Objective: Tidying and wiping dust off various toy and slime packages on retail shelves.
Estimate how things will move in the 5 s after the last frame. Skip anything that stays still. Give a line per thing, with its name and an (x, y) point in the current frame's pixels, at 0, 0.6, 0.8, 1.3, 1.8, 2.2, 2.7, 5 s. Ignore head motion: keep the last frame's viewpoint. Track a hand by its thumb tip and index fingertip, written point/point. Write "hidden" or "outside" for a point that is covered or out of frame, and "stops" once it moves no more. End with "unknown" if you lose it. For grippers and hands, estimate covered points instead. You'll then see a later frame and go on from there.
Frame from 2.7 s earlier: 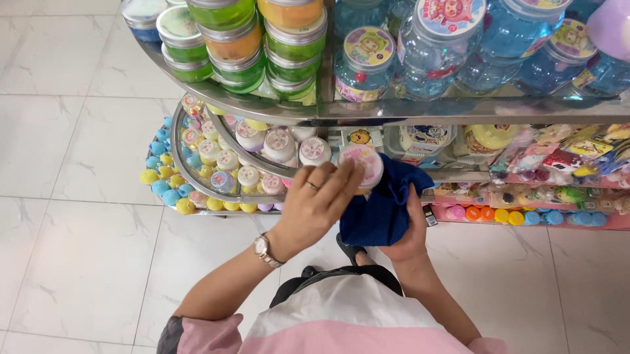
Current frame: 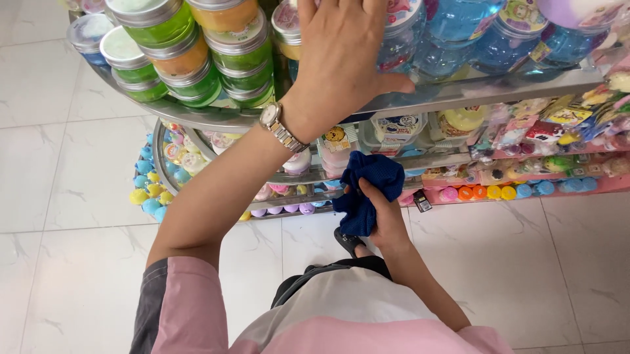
dark blue cloth: (368, 189) (399, 200) (399, 160) (393, 183) (383, 188) (401, 190) (397, 195) (419, 209)
blue slime bottle with pink character lid: (398, 25) (390, 138) (377, 194) (325, 187) (363, 233) (368, 239) (401, 258) (405, 45)
left hand: (406, 83)/outside (398, 177)/(366, 81) (382, 223)/(373, 165) (333, 203)/(318, 159) (363, 240)/(355, 201) (365, 255)/(359, 188) (381, 263)/(402, 228) unknown
right hand: (364, 183)/(358, 176) (425, 174)/(392, 151) (425, 175)/(385, 155) (386, 191)/(378, 169) (385, 196)/(386, 181) (395, 211)/(382, 175) (387, 224)/(403, 173) (429, 193)/(424, 182)

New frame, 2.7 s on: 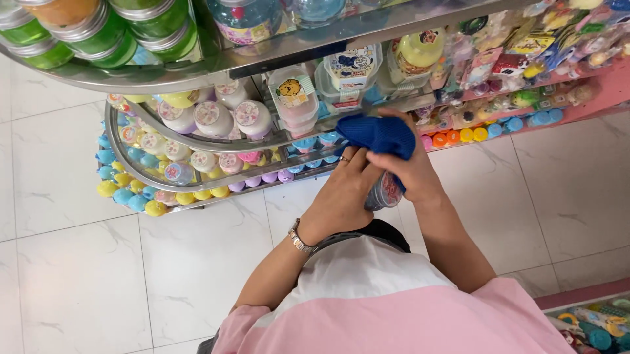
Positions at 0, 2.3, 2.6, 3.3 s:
dark blue cloth: (378, 135) (403, 152) (405, 152) (433, 148)
blue slime bottle with pink character lid: (384, 192) outside stops
right hand: (369, 164)/(383, 111) (411, 134)/(406, 125) (414, 135)/(405, 126) (448, 114)/(416, 104)

